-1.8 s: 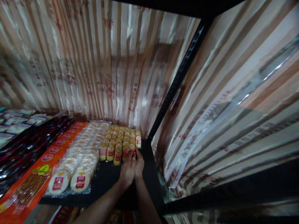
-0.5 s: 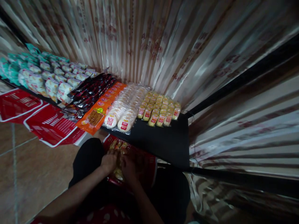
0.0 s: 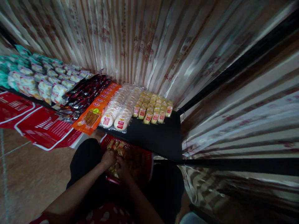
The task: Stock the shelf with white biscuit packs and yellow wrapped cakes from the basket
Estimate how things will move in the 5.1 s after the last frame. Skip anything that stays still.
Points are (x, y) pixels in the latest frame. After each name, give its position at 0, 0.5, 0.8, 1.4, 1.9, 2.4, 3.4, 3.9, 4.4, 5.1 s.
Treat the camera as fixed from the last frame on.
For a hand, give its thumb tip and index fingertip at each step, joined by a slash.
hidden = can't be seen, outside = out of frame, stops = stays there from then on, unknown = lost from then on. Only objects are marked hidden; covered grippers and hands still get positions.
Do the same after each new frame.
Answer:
yellow wrapped cake with red label: hidden (123, 159) (130, 155) (146, 151) (157, 141) (176, 123) (171, 115) stops
right hand: (117, 164)/(114, 158) (124, 167)/(124, 155) (138, 156)/(135, 151) (155, 151)/(148, 150) (158, 146)/(163, 136) (175, 126)/(181, 122) (172, 118)/(173, 115) (170, 117)/(170, 115) (171, 117)/(172, 115) (172, 116)/(170, 114)

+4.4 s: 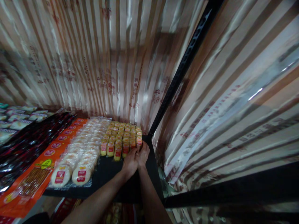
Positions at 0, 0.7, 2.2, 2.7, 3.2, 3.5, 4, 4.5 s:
yellow wrapped cake with red label: hidden hidden hidden hidden outside outside (102, 223) (130, 187)
left hand: (137, 155)/(138, 150) (135, 157)/(138, 151) outside/(74, 220) outside outside outside outside/(95, 220) (123, 200)/(125, 194)

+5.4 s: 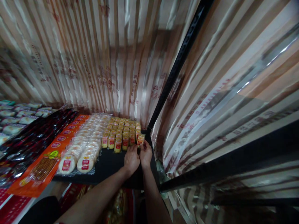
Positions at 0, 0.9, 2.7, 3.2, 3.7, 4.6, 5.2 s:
yellow wrapped cake with red label: hidden hidden hidden hidden hidden (112, 208) (125, 180)
left hand: (135, 154)/(138, 147) (132, 153)/(134, 145) (84, 203)/(86, 200) (84, 214)/(88, 200) outside/(99, 213) (102, 210)/(110, 198) (121, 177)/(123, 165)
right hand: (142, 144)/(143, 140) (139, 143)/(140, 140) (91, 211)/(87, 209) unknown

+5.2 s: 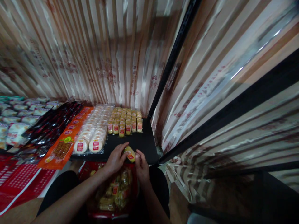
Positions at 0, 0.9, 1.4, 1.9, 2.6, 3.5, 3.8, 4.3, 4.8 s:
yellow wrapped cake with red label: (130, 154) (141, 142) (136, 130) stops
left hand: (127, 153)/(129, 144) (137, 143)/(137, 135) (135, 137)/(137, 132) (134, 136)/(136, 131) (135, 137)/(137, 132) (134, 139)/(136, 134) (127, 157)/(131, 154) (99, 182)/(98, 178) (98, 187)/(99, 182)
right hand: (137, 157)/(136, 151) (139, 146)/(141, 141) (138, 136)/(138, 130) (137, 135)/(138, 131) (139, 134)/(141, 128) (138, 133)/(139, 128) (134, 142)/(134, 136) (110, 185)/(105, 182) (111, 188)/(107, 186)

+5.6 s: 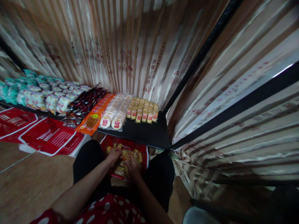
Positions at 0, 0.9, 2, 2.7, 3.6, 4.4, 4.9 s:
yellow wrapped cake with red label: (124, 156) (130, 156) (165, 121) (164, 111) (161, 111) stops
left hand: (123, 152)/(123, 154) (129, 153)/(128, 149) (165, 117)/(167, 113) (164, 106)/(165, 107) unknown
right hand: (127, 161)/(126, 156) (134, 159)/(132, 156) (163, 124)/(168, 121) (164, 113)/(167, 111) (162, 113)/(162, 111) (147, 140)/(146, 138) (131, 162)/(128, 160)

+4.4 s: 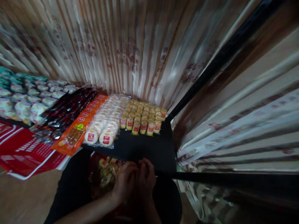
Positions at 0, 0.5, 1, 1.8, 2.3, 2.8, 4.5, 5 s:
yellow wrapped cake with red label: hidden hidden hidden (136, 163) (165, 138) (169, 123) (165, 119) (165, 119)
left hand: (132, 171)/(139, 172) (113, 185)/(116, 183) (118, 186)/(119, 184) (134, 171)/(132, 169) (163, 141)/(164, 140) (166, 126)/(170, 116) (169, 139)/(176, 136) (114, 180)/(121, 176)
right hand: (144, 163)/(143, 158) (124, 185)/(121, 181) unknown

